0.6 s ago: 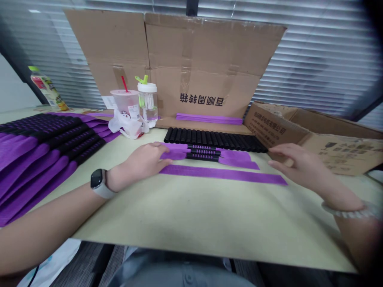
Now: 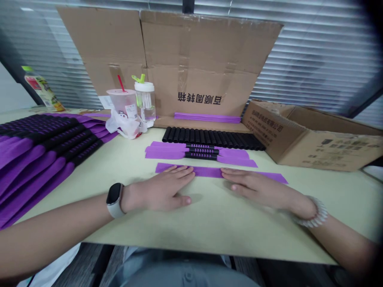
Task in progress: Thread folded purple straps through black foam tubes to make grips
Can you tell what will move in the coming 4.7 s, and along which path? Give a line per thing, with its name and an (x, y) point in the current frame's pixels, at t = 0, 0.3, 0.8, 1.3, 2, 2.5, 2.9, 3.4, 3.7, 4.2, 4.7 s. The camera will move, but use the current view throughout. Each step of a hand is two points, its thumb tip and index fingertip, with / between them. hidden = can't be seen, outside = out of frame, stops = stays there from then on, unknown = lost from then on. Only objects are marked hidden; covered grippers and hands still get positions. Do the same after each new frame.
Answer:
purple fabric strap: (218, 172) (215, 180) (231, 179) (235, 179) (254, 179) (248, 183) (254, 185) (265, 195) (256, 190) stops
left hand: (191, 201)/(195, 174) (199, 210)/(201, 185) (200, 211)/(204, 181) (193, 202)/(197, 177) (189, 187)/(193, 179) (196, 210)/(200, 181) (190, 200)/(200, 184) (193, 194)/(199, 191) (195, 192)/(196, 190) stops
right hand: (231, 190)/(219, 175) (223, 187)/(214, 179) (206, 210)/(198, 175) (209, 208)/(200, 176) (212, 191)/(208, 179) (206, 208)/(198, 180) (208, 197)/(203, 190) (207, 192)/(203, 192) (206, 192)/(199, 190) (203, 192)/(200, 190) (201, 192)/(200, 192)

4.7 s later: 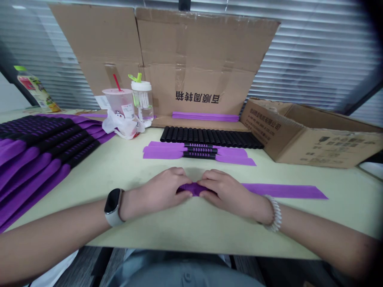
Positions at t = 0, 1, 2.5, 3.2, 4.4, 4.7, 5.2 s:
purple fabric strap: (255, 188) (256, 190) (261, 191) (254, 179) (249, 184) stops
left hand: (191, 192)/(193, 192) (192, 193)/(192, 195) (186, 184)/(185, 187) (184, 178)/(189, 181) (191, 188)/(193, 183) (191, 189)/(194, 185) (191, 189)/(192, 189)
right hand: (200, 192)/(199, 191) (200, 193)/(201, 194) (204, 192)/(202, 186) (210, 180)/(208, 184) (203, 189)/(197, 187) (203, 189)/(198, 187) (202, 190)/(201, 191)

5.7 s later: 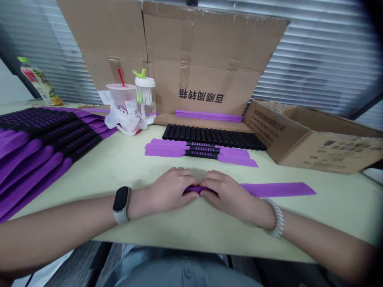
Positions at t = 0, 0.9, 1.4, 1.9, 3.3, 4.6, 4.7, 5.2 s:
purple fabric strap: (251, 189) (259, 187) (255, 192) (265, 198) (290, 213) (297, 213) stops
black foam tube: (166, 132) (166, 132) (166, 132) (166, 132) (166, 132) (169, 133) (171, 129) (173, 116)
left hand: (197, 193)/(194, 193) (189, 184)/(188, 187) (196, 194)/(194, 195) (193, 191)/(193, 193) (198, 196)/(198, 202) (176, 132)/(173, 129) (174, 131)/(171, 128) (171, 122)/(171, 114)
right hand: (201, 191)/(200, 194) (206, 186)/(204, 189) (201, 194)/(201, 198) (203, 193)/(207, 198) (203, 199)/(206, 207) (207, 196)/(206, 202) stops

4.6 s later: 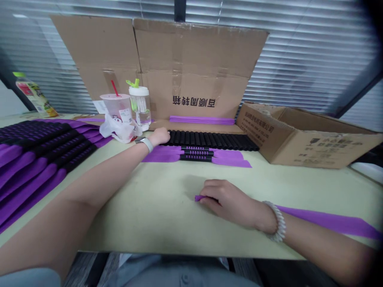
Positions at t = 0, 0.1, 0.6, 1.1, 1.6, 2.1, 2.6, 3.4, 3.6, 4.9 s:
black foam tube: (164, 139) (166, 135) (167, 123) (186, 186) (184, 190) (185, 193) (188, 196) (190, 199) stops
left hand: (171, 138)/(168, 135) (169, 136)/(166, 133) (165, 129)/(165, 121) (176, 191)/(189, 183) (193, 195)/(195, 190) (194, 196)/(195, 194) (193, 198)/(193, 198) (191, 204)/(192, 200) (192, 203)/(194, 198) (191, 202)/(192, 200)
right hand: (202, 199)/(201, 206) (202, 200)/(201, 206) (202, 201)/(201, 205) (201, 200)/(201, 205) (202, 191)/(214, 201) (205, 190)/(208, 200) (203, 196)/(207, 206) (208, 198)/(196, 196) (208, 198)/(198, 198) (205, 198)/(207, 203)

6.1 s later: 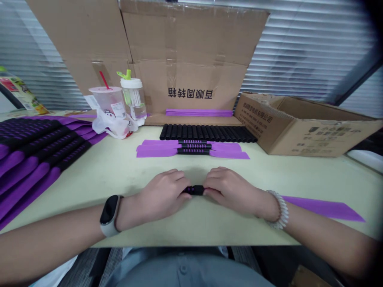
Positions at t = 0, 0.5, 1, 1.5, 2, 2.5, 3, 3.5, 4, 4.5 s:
purple fabric strap: (290, 202) (304, 203) (301, 199) (304, 207) (299, 202) (261, 192) (262, 191) (284, 202) (287, 203) (274, 188)
black foam tube: (187, 191) (180, 183) (181, 184) (182, 187) (180, 185) (140, 185) (140, 185) (140, 185) (140, 185) (180, 186)
left hand: (187, 194)/(187, 191) (183, 186)/(184, 181) (184, 188)/(186, 184) (186, 190)/(188, 189) (181, 189)/(179, 186) (190, 194)/(189, 191) (188, 192)/(185, 191) (188, 194)/(185, 196) (190, 193)/(187, 195) (184, 190)/(187, 185)
right hand: (204, 190)/(208, 196) (212, 192)/(207, 190) (214, 187)/(214, 195) (210, 188)/(212, 195) (208, 189)/(207, 190) (202, 197)/(201, 195) (203, 196)/(202, 195) (203, 196)/(204, 201) (200, 196)/(203, 200) (212, 186)/(212, 192)

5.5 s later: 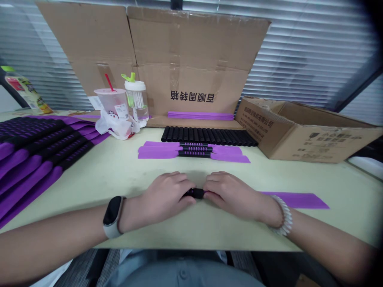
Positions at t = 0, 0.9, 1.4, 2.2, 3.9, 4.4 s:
purple fabric strap: (275, 195) (297, 196) (299, 198) (305, 206) (317, 209) (311, 201)
black foam tube: (189, 193) (187, 185) (188, 185) (191, 185) (196, 179) (197, 179)
left hand: (192, 197)/(191, 191) (172, 186)/(176, 184) (174, 187)/(177, 185) (183, 191)/(188, 183) (177, 180)/(177, 184) (177, 181)/(179, 178)
right hand: (205, 193)/(209, 198) (214, 187)/(210, 192) (214, 184)/(212, 188) (214, 184)/(217, 193) (220, 179)/(225, 189) (222, 180)/(221, 186)

